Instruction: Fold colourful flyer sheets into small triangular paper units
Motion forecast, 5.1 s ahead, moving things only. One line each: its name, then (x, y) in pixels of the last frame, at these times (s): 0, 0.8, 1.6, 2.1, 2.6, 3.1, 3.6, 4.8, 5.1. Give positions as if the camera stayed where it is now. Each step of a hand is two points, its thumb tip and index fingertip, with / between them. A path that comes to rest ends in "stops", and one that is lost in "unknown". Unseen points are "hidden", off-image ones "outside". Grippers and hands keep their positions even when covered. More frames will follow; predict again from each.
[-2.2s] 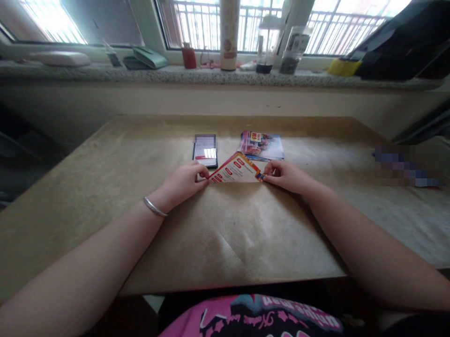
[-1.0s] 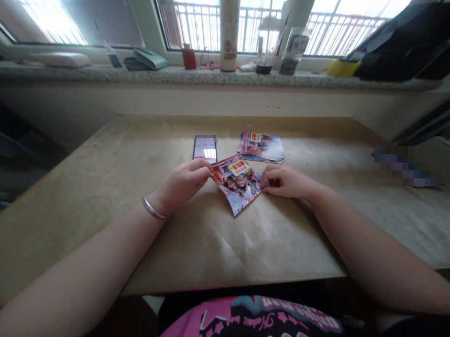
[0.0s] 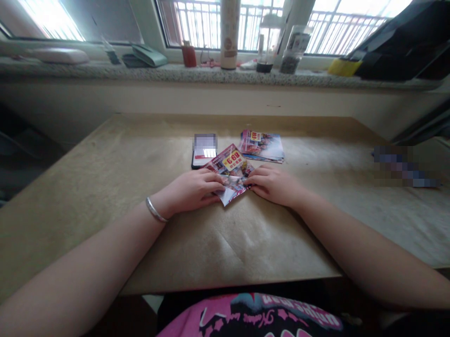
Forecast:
left hand: (221, 197)/(226, 193) (222, 196)/(224, 194) (221, 182)/(214, 191) (218, 183)/(211, 188) (217, 179)/(211, 184) (217, 182)/(213, 178) (218, 186)/(222, 185) (222, 185)/(224, 181) (225, 189)/(230, 179)
right hand: (251, 188)/(244, 187) (243, 193)/(240, 195) (245, 190)/(241, 191) (245, 189)/(240, 189) (244, 187)/(240, 188) (244, 187)/(240, 188) (247, 184)/(242, 184) stops

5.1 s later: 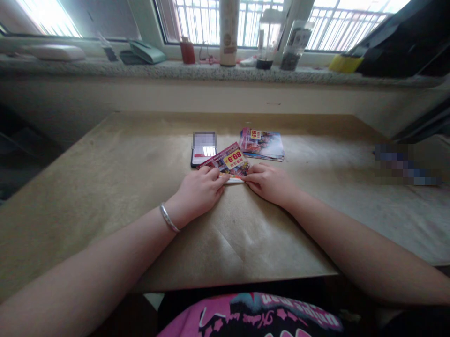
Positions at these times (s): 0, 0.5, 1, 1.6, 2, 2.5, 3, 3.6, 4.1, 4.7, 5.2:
left hand: (225, 187)/(229, 177) (226, 188)/(233, 177) (227, 190)/(232, 177) (232, 197)/(235, 181) (232, 196)/(235, 181) (232, 197)/(235, 181) (233, 197)/(236, 180) (232, 196)/(235, 180) (233, 197)/(236, 180) (233, 196)/(236, 180) (225, 198)/(236, 184)
right hand: (247, 182)/(243, 183) (249, 181)/(245, 180) (252, 181)/(247, 182) (252, 181)/(245, 180) (251, 182)/(243, 184) (259, 181)/(251, 184) (267, 181)/(261, 184) (275, 178)/(267, 182) (260, 182)/(251, 185) (252, 184)/(242, 185) (250, 185)/(239, 184)

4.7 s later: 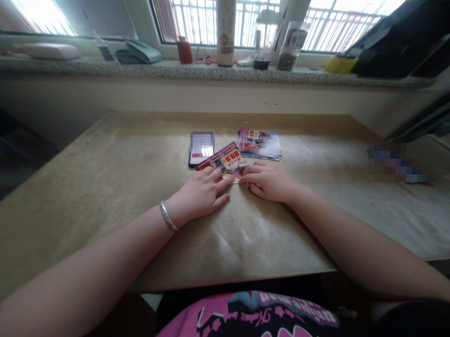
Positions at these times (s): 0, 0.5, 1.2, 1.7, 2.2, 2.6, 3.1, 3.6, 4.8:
colourful flyer sheet: (229, 164) (229, 164) (228, 164) (228, 165) (227, 166) (226, 166) (227, 168) (228, 169) (247, 181)
left hand: (230, 196)/(233, 180) (223, 198)/(233, 184) (215, 194)/(230, 185) (209, 194)/(226, 187) (201, 187)/(221, 188) (197, 188)/(215, 190) (194, 187)/(210, 192) (193, 187)/(208, 192) (219, 190)/(231, 189)
right hand: (250, 184)/(240, 185) (247, 185)/(236, 184) (248, 184)/(236, 185) (248, 185)/(236, 185) (249, 184)/(237, 186) (250, 184)/(237, 185) (255, 183)/(243, 185) (265, 180)/(258, 185) (261, 165)/(251, 157)

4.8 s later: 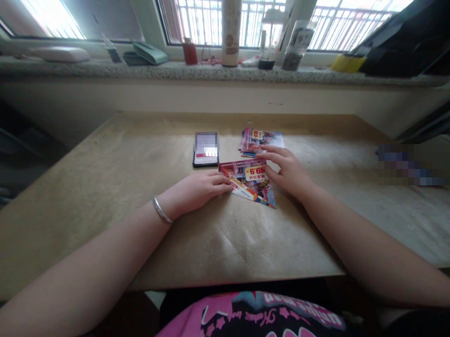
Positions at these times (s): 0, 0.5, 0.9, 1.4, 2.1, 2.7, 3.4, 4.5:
colourful flyer sheet: (252, 181) (252, 188) (248, 176) (247, 178) (245, 177) (243, 174) (252, 175) (252, 181)
left hand: (223, 190)/(236, 189) (224, 188)/(233, 187) (226, 192)/(237, 186) (231, 201)/(231, 192) (228, 190)/(230, 189) (222, 182)/(219, 184) (228, 191)/(237, 185) (232, 189)/(224, 189)
right hand: (265, 165)/(255, 157) (260, 172)/(256, 166) (268, 166)/(267, 163) (261, 176)/(256, 168) (252, 183)/(247, 182) (249, 194)/(241, 182) (260, 178)/(273, 187) (257, 178)/(249, 176)

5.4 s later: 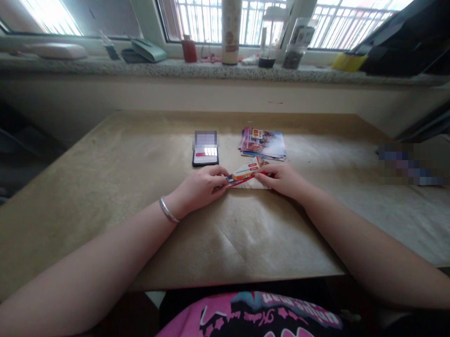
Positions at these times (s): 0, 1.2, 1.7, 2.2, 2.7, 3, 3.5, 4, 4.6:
colourful flyer sheet: (250, 176) (251, 176) (242, 179) (244, 178) (244, 179) (241, 180) (262, 169) (246, 176) (246, 176)
left hand: (228, 186)/(228, 189) (226, 193)/(238, 189) (226, 193)/(238, 190) (225, 191)/(230, 190) (226, 192)/(228, 191) (227, 191)/(230, 191) (225, 192)/(224, 193) stops
right hand: (256, 176)/(251, 178) (258, 174)/(257, 174) (240, 180)/(244, 183) (241, 180)/(247, 182) (241, 179)/(247, 180) (239, 178)/(246, 176) (234, 182)/(238, 183) stops

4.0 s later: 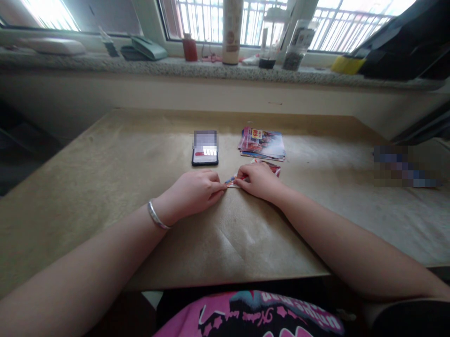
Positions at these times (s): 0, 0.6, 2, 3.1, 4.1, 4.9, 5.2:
left hand: (225, 191)/(223, 192) (225, 191)/(220, 192) (224, 193)/(228, 190) (213, 190)/(224, 193) (223, 191)/(226, 191) (226, 194)/(233, 188) (228, 193)/(234, 189)
right hand: (235, 180)/(240, 182) (235, 180)/(240, 182) (235, 180)/(240, 181) (236, 181)/(241, 182) (240, 179)/(245, 180) (252, 179)/(255, 177) (260, 178)/(261, 177)

